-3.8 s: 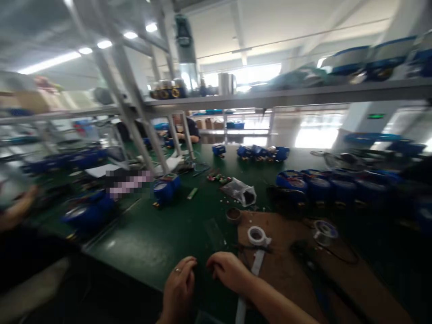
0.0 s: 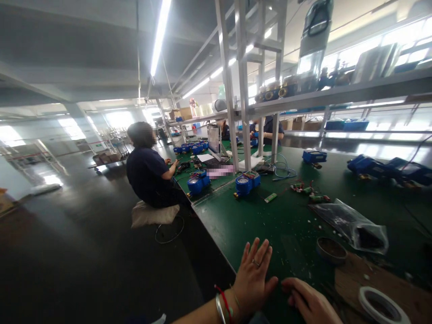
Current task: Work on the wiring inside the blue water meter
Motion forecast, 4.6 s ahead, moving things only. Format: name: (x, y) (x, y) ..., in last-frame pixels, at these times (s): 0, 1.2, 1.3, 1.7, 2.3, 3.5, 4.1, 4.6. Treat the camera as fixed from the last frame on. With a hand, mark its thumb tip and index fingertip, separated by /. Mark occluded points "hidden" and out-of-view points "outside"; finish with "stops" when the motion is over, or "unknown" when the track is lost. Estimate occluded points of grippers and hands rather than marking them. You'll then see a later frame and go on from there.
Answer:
left hand: (275, 279)/(271, 249) (280, 285)/(265, 247) (281, 286)/(266, 248) (284, 285)/(284, 258) (265, 260)/(268, 263) (272, 268)/(279, 263) (271, 267)/(278, 263) (271, 264)/(276, 262)

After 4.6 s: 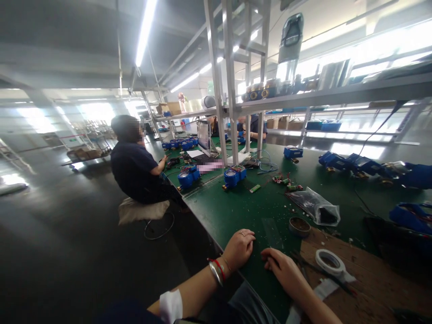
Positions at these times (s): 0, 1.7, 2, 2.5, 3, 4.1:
blue water meter with exposed wiring: (189, 177) (189, 181) (201, 194) (242, 208) (245, 214) (249, 216)
left hand: (253, 242)/(257, 241) (189, 182)/(181, 176) (199, 200)/(195, 188) (243, 222)/(229, 203) (245, 227)/(233, 206) (244, 211)/(243, 208)

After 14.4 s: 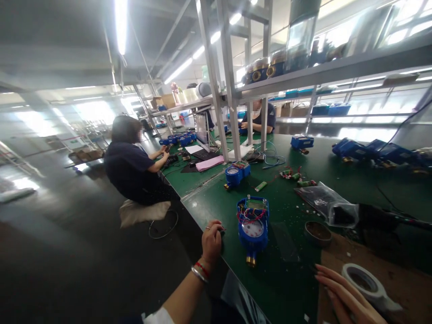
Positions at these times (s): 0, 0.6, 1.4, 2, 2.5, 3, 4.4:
left hand: (217, 231)/(223, 231) (235, 223)/(237, 214) (251, 230)/(252, 229) (251, 228)/(253, 223) (249, 228)/(250, 216) (226, 218)/(226, 209) (221, 220)/(223, 219)

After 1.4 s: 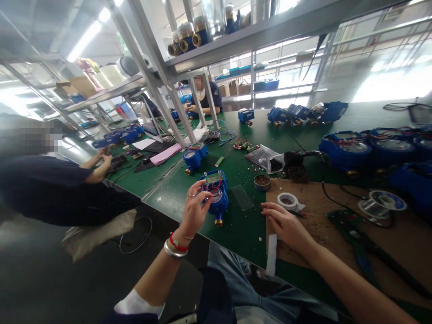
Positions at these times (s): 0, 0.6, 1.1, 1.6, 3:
left hand: (211, 198)/(212, 198) (211, 197)/(211, 193) (209, 197)/(207, 187) (190, 199)/(189, 191) (188, 203)/(191, 202)

